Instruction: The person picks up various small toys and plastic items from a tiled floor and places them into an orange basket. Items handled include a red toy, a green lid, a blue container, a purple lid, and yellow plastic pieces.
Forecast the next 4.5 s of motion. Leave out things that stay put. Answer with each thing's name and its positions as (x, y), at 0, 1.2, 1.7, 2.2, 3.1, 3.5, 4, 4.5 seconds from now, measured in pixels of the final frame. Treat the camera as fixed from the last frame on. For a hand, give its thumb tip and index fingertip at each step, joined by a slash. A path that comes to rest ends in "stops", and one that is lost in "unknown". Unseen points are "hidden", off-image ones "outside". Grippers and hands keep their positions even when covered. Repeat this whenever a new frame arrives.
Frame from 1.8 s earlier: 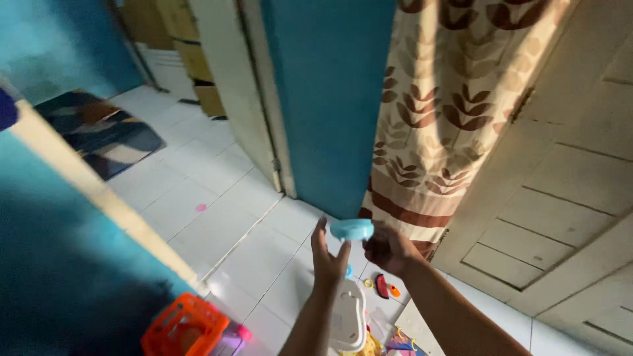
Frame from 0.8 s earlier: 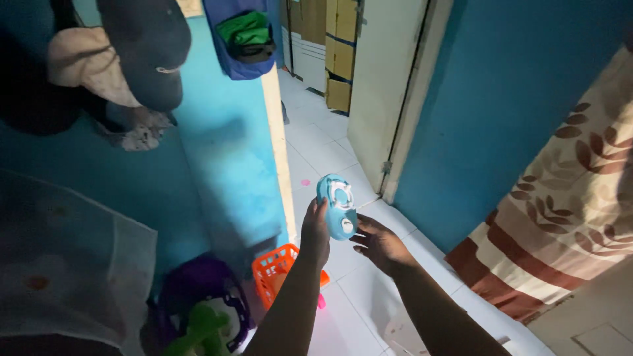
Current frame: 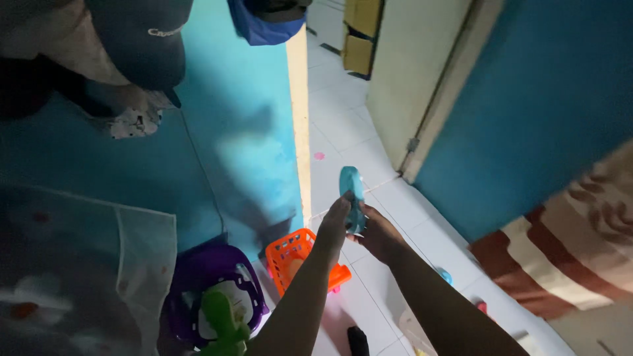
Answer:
light blue toy stove: (351, 198) (325, 258) (299, 270) stops
large white plastic toy base: (415, 331) (415, 331) (415, 331) (415, 331) (415, 331) (415, 331) (415, 331) (434, 319)
left hand: (344, 203)/(350, 192) (295, 263)/(297, 263) (295, 260)/(294, 260) (324, 239)/(322, 236) (443, 315)/(443, 311) outside outside outside/(425, 349)
right hand: (363, 204)/(351, 210) (330, 250)/(332, 254) (308, 246)/(308, 254) (345, 228)/(344, 233) (501, 342)/(497, 344) outside outside (444, 351)/(450, 348)

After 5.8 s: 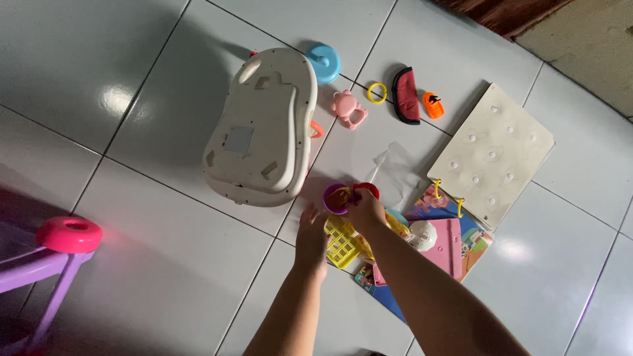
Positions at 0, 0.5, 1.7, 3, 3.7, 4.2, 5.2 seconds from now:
small purple bowl: (338, 198) (341, 187) hidden hidden hidden hidden outside

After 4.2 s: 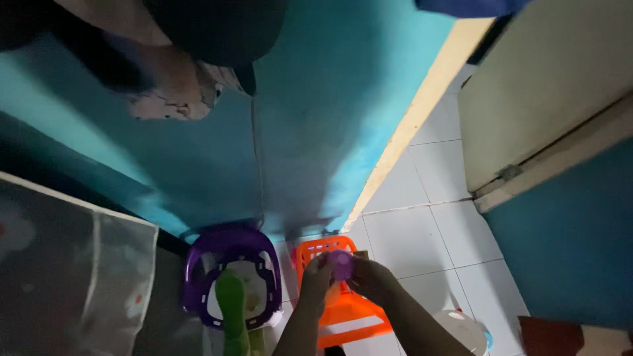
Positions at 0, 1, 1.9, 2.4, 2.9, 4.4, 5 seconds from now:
small purple bowl: (339, 265) (317, 278) stops
left hand: (332, 263)/(330, 252) (325, 295)/(324, 291) (333, 280)/(333, 273) (403, 341)/(404, 326) outside outside outside
right hand: (357, 260)/(350, 261) (360, 283)/(356, 289) (390, 295)/(388, 293) outside outside outside outside

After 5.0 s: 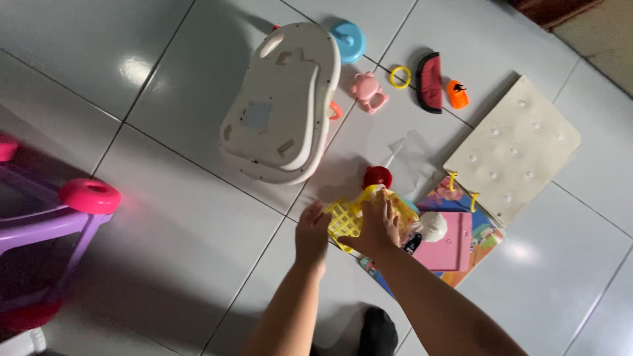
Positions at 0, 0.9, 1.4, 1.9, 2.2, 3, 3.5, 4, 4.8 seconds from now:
yellow plastic grid rack: (342, 223) (343, 197) (370, 176) (414, 157) (453, 131) hidden hidden hidden hidden
yellow patterned cloth: (392, 206) (404, 200) (415, 202) (369, 193) (382, 155) hidden hidden hidden hidden
left hand: (328, 213)/(322, 201) (339, 217)/(334, 205) (335, 215)/(331, 201) (350, 211)/(343, 192) (356, 163)/(378, 145) unknown
right hand: (341, 241)/(363, 194) (340, 224)/(357, 186) (357, 197)/(382, 181) (406, 165)/(421, 151) (569, 123)/(451, 113) unknown

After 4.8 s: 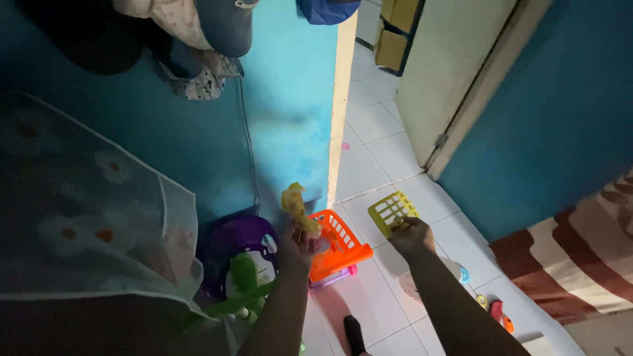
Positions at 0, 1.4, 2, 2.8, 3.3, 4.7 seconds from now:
yellow plastic grid rack: (393, 214) (318, 248) (318, 248) (318, 248) (318, 248) hidden
yellow patterned cloth: (299, 210) (297, 239) (297, 239) (297, 239) hidden hidden
left hand: (292, 224)/(296, 222) (309, 232)/(309, 233) (312, 221)/(313, 220) (408, 226)/(408, 222) (534, 308)/(532, 301) (510, 299)/(506, 297)
right hand: (407, 217)/(399, 212) (347, 210)/(345, 221) (368, 202)/(361, 206) (516, 274)/(502, 267) outside outside

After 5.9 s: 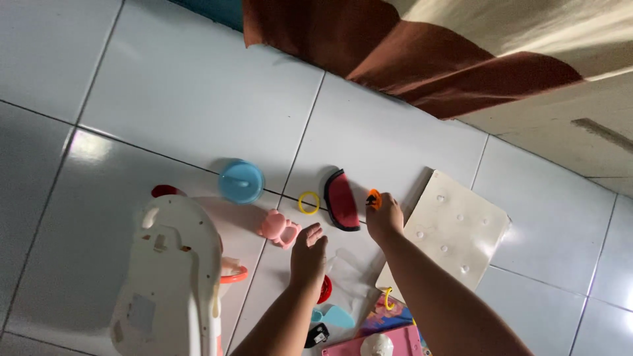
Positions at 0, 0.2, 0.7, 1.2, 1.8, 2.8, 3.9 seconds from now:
small orange and black toy: (374, 200) (379, 200) (475, 77) hidden hidden hidden hidden
left hand: (323, 238)/(318, 226) (324, 240)/(320, 226) (340, 222)/(337, 193) unknown
right hand: (371, 205)/(379, 196) (370, 202)/(384, 197) (408, 125)/(414, 114) unknown

